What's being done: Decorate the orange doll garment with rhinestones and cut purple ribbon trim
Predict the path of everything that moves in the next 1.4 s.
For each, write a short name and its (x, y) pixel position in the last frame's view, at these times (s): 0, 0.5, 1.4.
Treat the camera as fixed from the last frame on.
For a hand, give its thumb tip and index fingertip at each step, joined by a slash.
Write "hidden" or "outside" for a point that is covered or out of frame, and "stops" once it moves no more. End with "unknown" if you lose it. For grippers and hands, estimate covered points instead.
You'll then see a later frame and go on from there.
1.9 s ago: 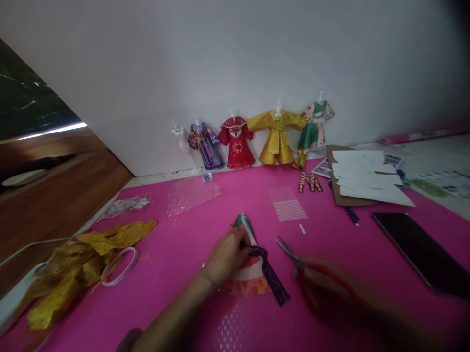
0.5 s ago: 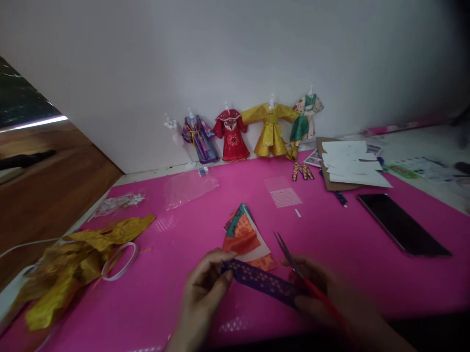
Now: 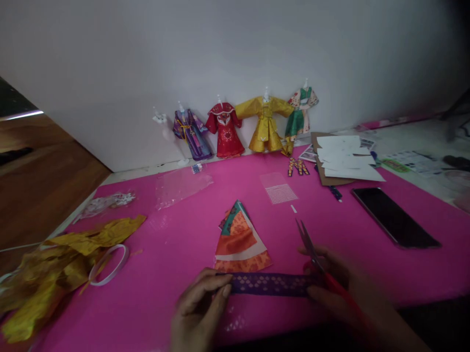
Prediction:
red-handled scissors: (323, 271) (332, 257) (330, 256)
left hand: (230, 285)/(231, 282) (227, 286)/(223, 273) (217, 279)/(212, 269)
right hand: (305, 288)/(299, 254) (313, 270)/(309, 249) (309, 272)/(308, 247)

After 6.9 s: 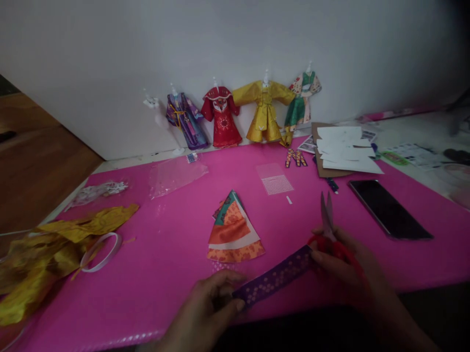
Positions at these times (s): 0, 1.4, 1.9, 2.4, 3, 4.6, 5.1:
red-handled scissors: (332, 241) (315, 305) (314, 309) (313, 315) (314, 315) stops
left hand: (246, 304)/(248, 289) (281, 289)/(272, 268) (281, 285)/(268, 265) (284, 283)/(270, 263) stops
right hand: (307, 250)/(310, 235) (338, 334)/(306, 299) unknown

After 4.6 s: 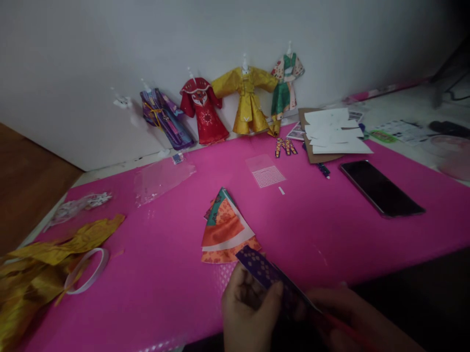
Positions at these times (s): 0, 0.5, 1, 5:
purple patterned ribbon: (270, 276) (270, 276) (270, 277) (380, 266)
left hand: (283, 279)/(268, 260) (282, 279)/(267, 259) (283, 281)/(268, 261) (399, 268)/(359, 242)

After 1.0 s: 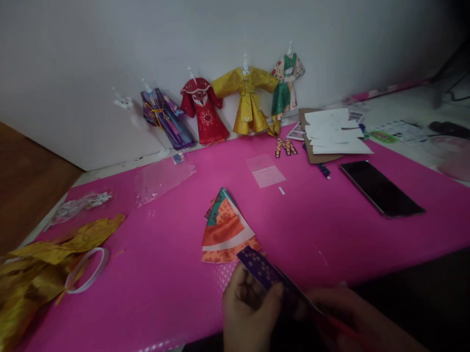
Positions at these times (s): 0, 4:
purple patterned ribbon: (270, 277) (380, 266)
left hand: (283, 281)/(268, 261) (399, 268)/(359, 242)

